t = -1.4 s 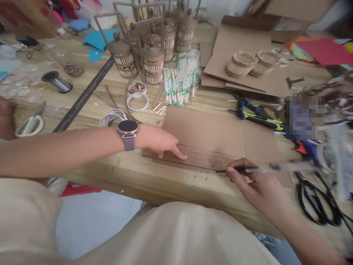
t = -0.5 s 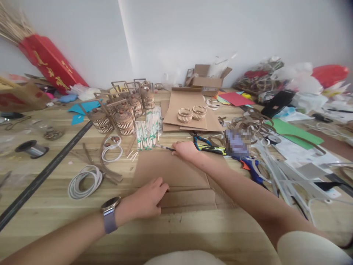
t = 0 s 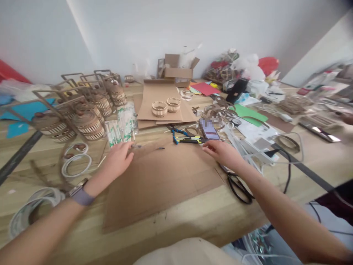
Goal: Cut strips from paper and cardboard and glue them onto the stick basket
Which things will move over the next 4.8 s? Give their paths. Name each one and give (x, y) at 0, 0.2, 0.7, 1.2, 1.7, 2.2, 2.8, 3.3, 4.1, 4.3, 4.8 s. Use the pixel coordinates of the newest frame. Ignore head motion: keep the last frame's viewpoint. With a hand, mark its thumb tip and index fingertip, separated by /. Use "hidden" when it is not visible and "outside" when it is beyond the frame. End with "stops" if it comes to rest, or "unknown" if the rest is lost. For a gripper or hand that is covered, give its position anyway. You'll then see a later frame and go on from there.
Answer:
yellow and black utility knife: (189, 139) (189, 139) (189, 139) (199, 150) (210, 179) (194, 174) (237, 150) (235, 151) (194, 181) (185, 192) (176, 195)
marked cardboard sheet: (163, 180) (163, 180) (163, 180) (163, 180) (163, 180) (163, 180) (163, 180) (163, 180) (163, 180) (156, 175) (156, 173)
long cardboard strip: (141, 150) (133, 151) stops
left hand: (132, 152)/(135, 146) (153, 174)/(155, 166) (162, 206)/(166, 189) (157, 207)/(162, 189) (155, 207)/(162, 188) (155, 206)/(162, 189) (157, 204)/(161, 189) (158, 203)/(161, 188) (154, 202)/(159, 187) (149, 185)/(153, 176) (163, 185)/(160, 166)
right hand: (204, 148)/(203, 149) (221, 157)/(220, 159) (191, 144)/(189, 139) (194, 151)/(195, 149) (206, 172)/(203, 177) (190, 170)/(190, 174) (235, 155)/(234, 152) (231, 156)/(231, 154) (198, 184)/(188, 179) (187, 195)/(183, 193) (186, 192)/(184, 195)

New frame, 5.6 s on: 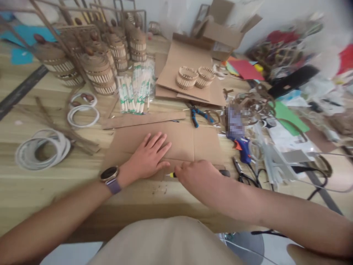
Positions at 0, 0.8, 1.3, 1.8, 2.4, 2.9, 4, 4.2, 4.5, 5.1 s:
yellow and black utility knife: (175, 174) (175, 176) (173, 176) (172, 176) (175, 178) (183, 179) (175, 176) (178, 176) (182, 177) (188, 178)
right hand: (190, 177)/(180, 176) (189, 175)/(171, 169) (191, 175)/(174, 171) (192, 178)/(174, 171) (195, 183)/(182, 177) (203, 180)/(192, 180) (198, 179)/(185, 178) (200, 180)/(186, 178) (203, 180)/(189, 177) (207, 178)/(196, 179)

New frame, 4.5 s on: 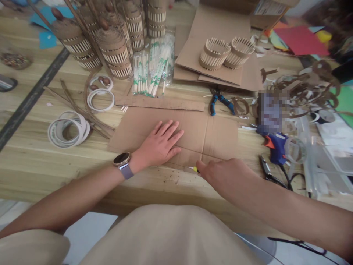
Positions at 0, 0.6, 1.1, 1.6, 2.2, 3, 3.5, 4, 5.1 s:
yellow and black utility knife: (197, 169) (203, 172) (209, 174) (216, 175) (225, 178) (238, 182) (248, 184) (254, 187) (254, 187)
right hand: (221, 176)/(204, 171) (227, 174)/(212, 173) (234, 178)/(218, 177) (243, 179)/(224, 178) (256, 181)/(233, 177) (270, 187)/(245, 182) (262, 188)/(254, 186) (261, 190)/(260, 189) (257, 190)/(258, 190)

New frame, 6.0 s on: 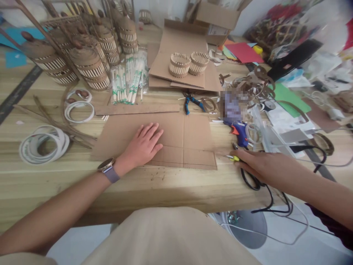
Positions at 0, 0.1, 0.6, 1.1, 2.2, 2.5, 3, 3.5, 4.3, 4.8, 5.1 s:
yellow and black utility knife: (237, 158) (216, 160) (161, 158) (158, 159) (179, 162) (189, 163) (200, 164) (214, 167) (222, 167) (226, 159) (165, 159)
left hand: (161, 144)/(161, 131) (158, 141)/(160, 130) (151, 134)/(157, 131) (152, 134)/(158, 132) (155, 141)/(159, 137) (155, 140)/(159, 137) (155, 141)/(159, 137) (155, 140)/(159, 137) (154, 141)/(158, 138) (155, 139)/(159, 137) (150, 134)/(156, 135)
right hand: (236, 162)/(234, 162) (219, 162)/(217, 161) (162, 161)/(166, 158) (170, 157)/(167, 160) (195, 161)/(184, 161) (204, 161)/(196, 165) (216, 161)/(203, 163) (226, 162)/(212, 159) (225, 169)/(225, 169) (224, 163)/(228, 162) (166, 162)/(171, 159)

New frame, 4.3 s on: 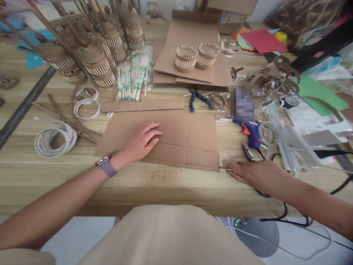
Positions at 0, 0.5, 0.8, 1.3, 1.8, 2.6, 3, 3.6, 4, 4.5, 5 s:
yellow and black utility knife: (229, 169) (234, 162) (167, 158) (156, 157) (156, 157) (179, 161) (194, 164) (213, 167) (222, 169) (244, 166) (243, 158)
left hand: (157, 139)/(162, 136) (158, 137)/(162, 135) (152, 131)/(159, 133) (153, 131)/(159, 133) (153, 131)/(159, 134) (156, 136)/(162, 135) (156, 136)/(161, 135) (156, 135)/(161, 135) (156, 136)/(161, 135) (157, 136)/(161, 135) (146, 134)/(151, 131)
right hand: (232, 172)/(233, 171) (232, 166)/(236, 165) (168, 161)/(173, 158) (163, 157)/(165, 158) (172, 155)/(167, 158) (197, 161)/(184, 160) (211, 160)/(202, 165) (229, 163)/(218, 165) (234, 166)/(225, 167) (242, 170)/(246, 170) (221, 147)/(224, 146)

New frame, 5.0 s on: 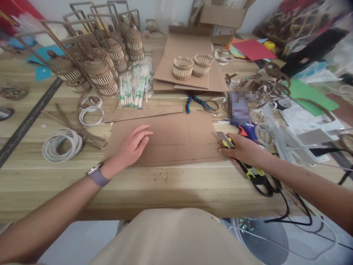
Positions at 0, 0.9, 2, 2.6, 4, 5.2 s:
yellow and black utility knife: (242, 158) (144, 162) (183, 151) (195, 153) (150, 160) (203, 150)
left hand: (147, 137)/(152, 135) (143, 144)/(145, 134) stops
right hand: (220, 149)/(223, 147) (148, 161)/(150, 161) (152, 158)/(149, 163) (165, 159)/(159, 165) (153, 159)/(157, 160) (171, 157)/(165, 162)

